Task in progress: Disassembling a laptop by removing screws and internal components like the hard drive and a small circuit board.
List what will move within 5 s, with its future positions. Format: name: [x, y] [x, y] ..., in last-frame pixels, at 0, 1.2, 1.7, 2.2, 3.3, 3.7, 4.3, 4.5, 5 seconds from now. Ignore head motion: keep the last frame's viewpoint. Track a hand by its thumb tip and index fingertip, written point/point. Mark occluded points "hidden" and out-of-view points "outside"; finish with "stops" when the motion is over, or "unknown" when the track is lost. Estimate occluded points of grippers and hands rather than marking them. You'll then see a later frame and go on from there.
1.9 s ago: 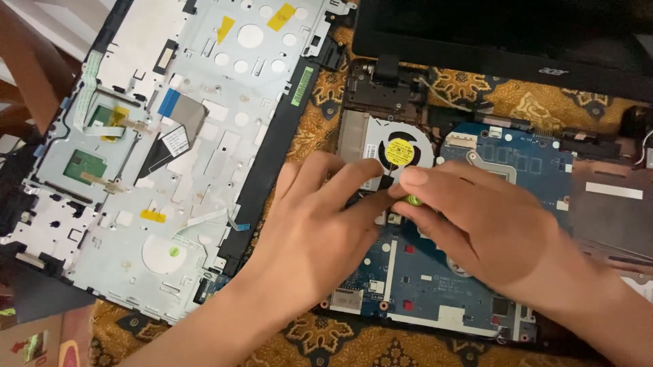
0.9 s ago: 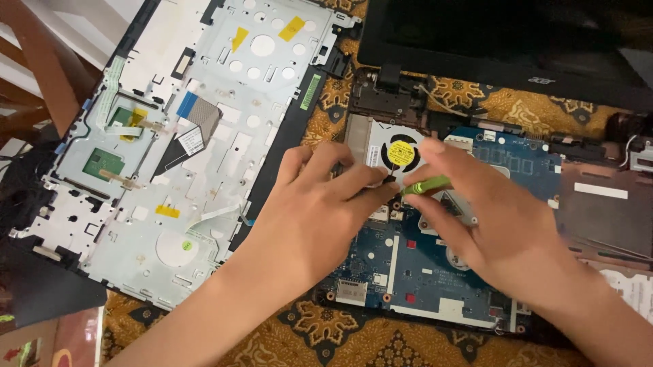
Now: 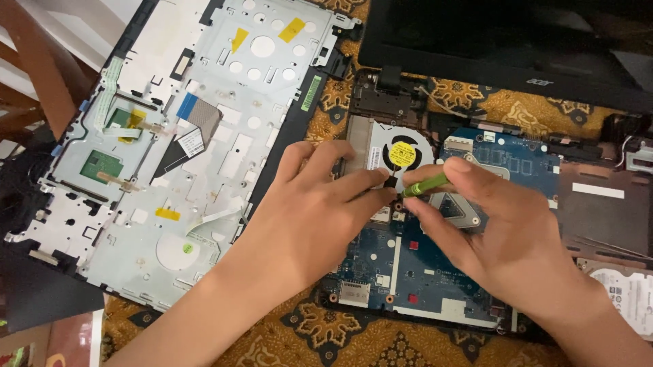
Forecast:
green precision screwdriver: [425, 185] [427, 181] [426, 180] [423, 184] [414, 188] [416, 197] [419, 190] [418, 187] [584, 155]
left hand: [358, 204]/[390, 191] [342, 197]/[386, 186] [324, 198]/[385, 188] [329, 196]/[386, 188] [335, 195]/[383, 190] [332, 199]/[383, 188] [337, 197]/[382, 188] [331, 199]/[382, 186] [336, 194]/[394, 177]
right hand: [429, 226]/[443, 162] [415, 209]/[426, 139] [406, 202]/[445, 146] [412, 214]/[434, 143] [419, 212]/[406, 167] [416, 228]/[415, 161] [414, 207]/[404, 184] [408, 199]/[407, 184] [503, 190]/[543, 153]

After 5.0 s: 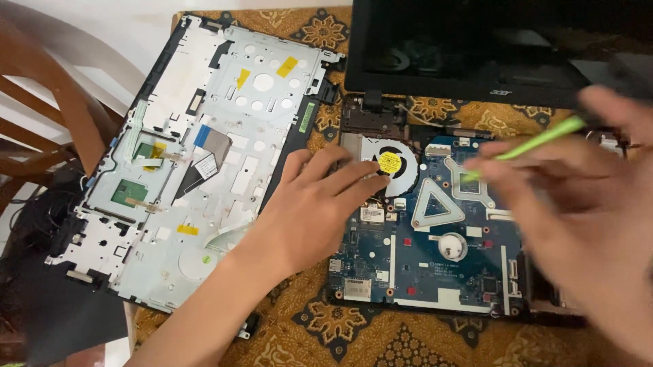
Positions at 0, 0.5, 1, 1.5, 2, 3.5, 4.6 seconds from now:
green precision screwdriver: [529, 146] [591, 172] [592, 179] [584, 184] [469, 142] [440, 132] [525, 222]
left hand: [335, 201]/[382, 180] [386, 217]/[413, 180] [389, 217]/[419, 181] [368, 169]/[386, 147] [370, 187]/[385, 138] [369, 190]/[378, 149] [375, 200]/[397, 151]
right hand: [470, 180]/[499, 148] [560, 187]/[564, 175] [576, 197]/[644, 127] [564, 200]/[628, 135] [459, 183]/[431, 159] [416, 184]/[402, 147] [494, 251]/[481, 238]

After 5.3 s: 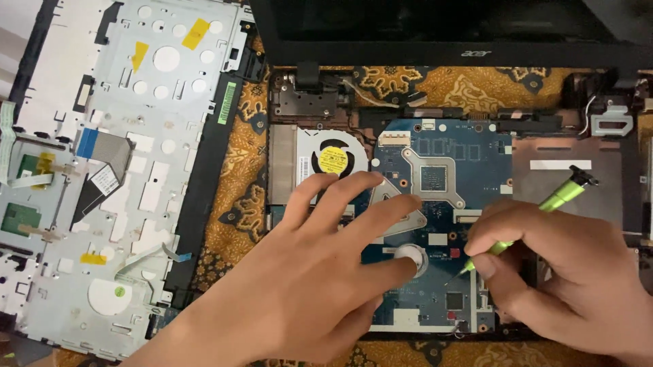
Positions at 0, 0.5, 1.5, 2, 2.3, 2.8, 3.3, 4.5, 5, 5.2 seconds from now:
green precision screwdriver: [525, 223] [494, 228] [493, 233] [494, 240] [496, 243] [522, 256] [528, 289] [531, 293] [505, 275] [478, 264]
tiny dark screw: [409, 264] [409, 264] [409, 264] [416, 268] [415, 270] [412, 269] [408, 276] [409, 285] [391, 264] [385, 256]
left hand: [390, 293]/[408, 276] [371, 279]/[408, 235] [365, 251]/[372, 221] [360, 251]/[370, 227] [360, 252]/[369, 225] [405, 296]/[400, 254] [405, 284]/[411, 269] [405, 282]/[405, 290] [398, 275]/[393, 275] [389, 259]/[387, 261]
right hand: [487, 267]/[467, 242] [454, 276]/[431, 243] [454, 279]/[435, 245] [453, 288]/[434, 255] [457, 295]/[436, 257] [473, 300]/[446, 256] [472, 328]/[450, 288] [473, 326]/[457, 277] [468, 310]/[461, 245] [552, 194]/[458, 210]

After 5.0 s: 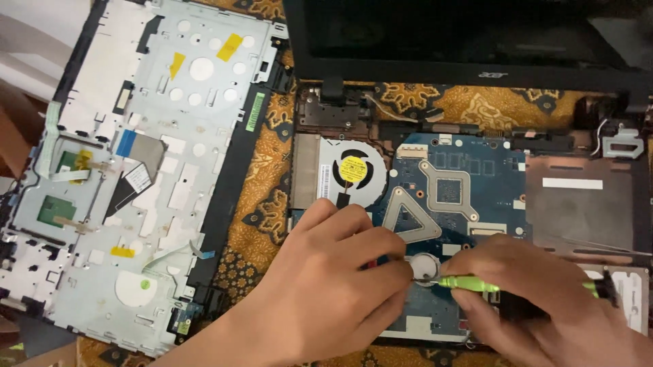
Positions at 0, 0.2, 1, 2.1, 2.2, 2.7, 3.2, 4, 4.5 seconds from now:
green precision screwdriver: [515, 286] [492, 271] [475, 197] [485, 187] [480, 190] [481, 192] [489, 197] [353, 82] [345, 97]
tiny dark screw: [411, 266] [407, 258] [375, 227] [368, 222] [369, 223] [367, 224] [368, 230] hidden hidden
left hand: [414, 280]/[408, 280] [405, 264]/[402, 266] [366, 231]/[368, 239] [363, 230]/[365, 236] [362, 228]/[363, 240] [359, 231]/[364, 237] [359, 237]/[367, 243] [332, 142]/[346, 134] [307, 150]/[343, 130]
right hand: [477, 320]/[473, 255] [565, 207]/[472, 220] [447, 250]/[497, 175] [429, 232]/[420, 192] [429, 228]/[415, 201] [431, 231]/[414, 204] [434, 232]/[417, 210] [356, 131]/[370, 12] [352, 127]/[342, 41]

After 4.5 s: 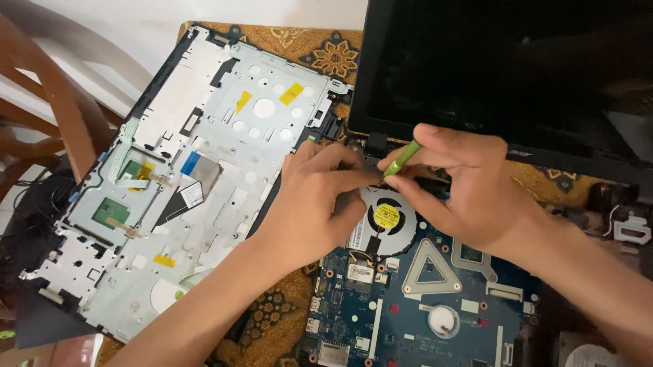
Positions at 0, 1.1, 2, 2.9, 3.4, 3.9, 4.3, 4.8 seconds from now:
right hand: [399, 180]/[416, 120] [399, 197]/[393, 158] [403, 187]/[401, 123] [407, 193]/[388, 134] [403, 187]/[379, 161] [399, 189]/[379, 148] [393, 191]/[392, 130] [404, 197]/[401, 136]

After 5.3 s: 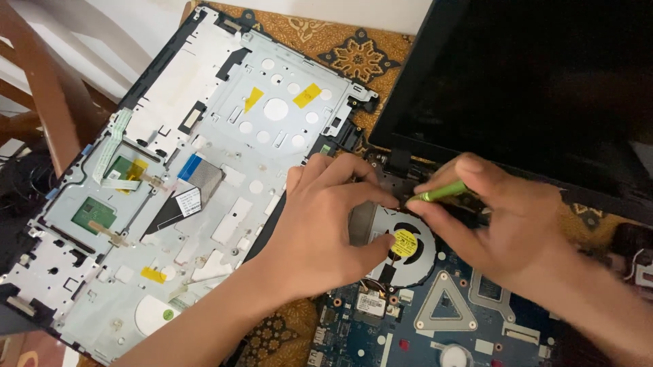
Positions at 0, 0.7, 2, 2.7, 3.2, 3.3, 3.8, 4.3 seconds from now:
green precision screwdriver: [441, 192] [431, 197] [434, 196] [429, 197] [414, 203] [413, 201] [428, 205] [478, 162]
left hand: [396, 241]/[396, 207] [348, 222]/[395, 208] [376, 258]/[388, 168] [374, 260]/[392, 172] [377, 262]/[391, 173] [372, 259]/[388, 175] [368, 257]/[388, 173] [355, 262]/[386, 170]
right hand: [421, 214]/[448, 152] [410, 212]/[416, 204] [416, 212]/[418, 196] [405, 212]/[415, 203] [408, 219]/[405, 208] [416, 221]/[391, 183] [423, 229]/[410, 194] [429, 190]/[503, 118]

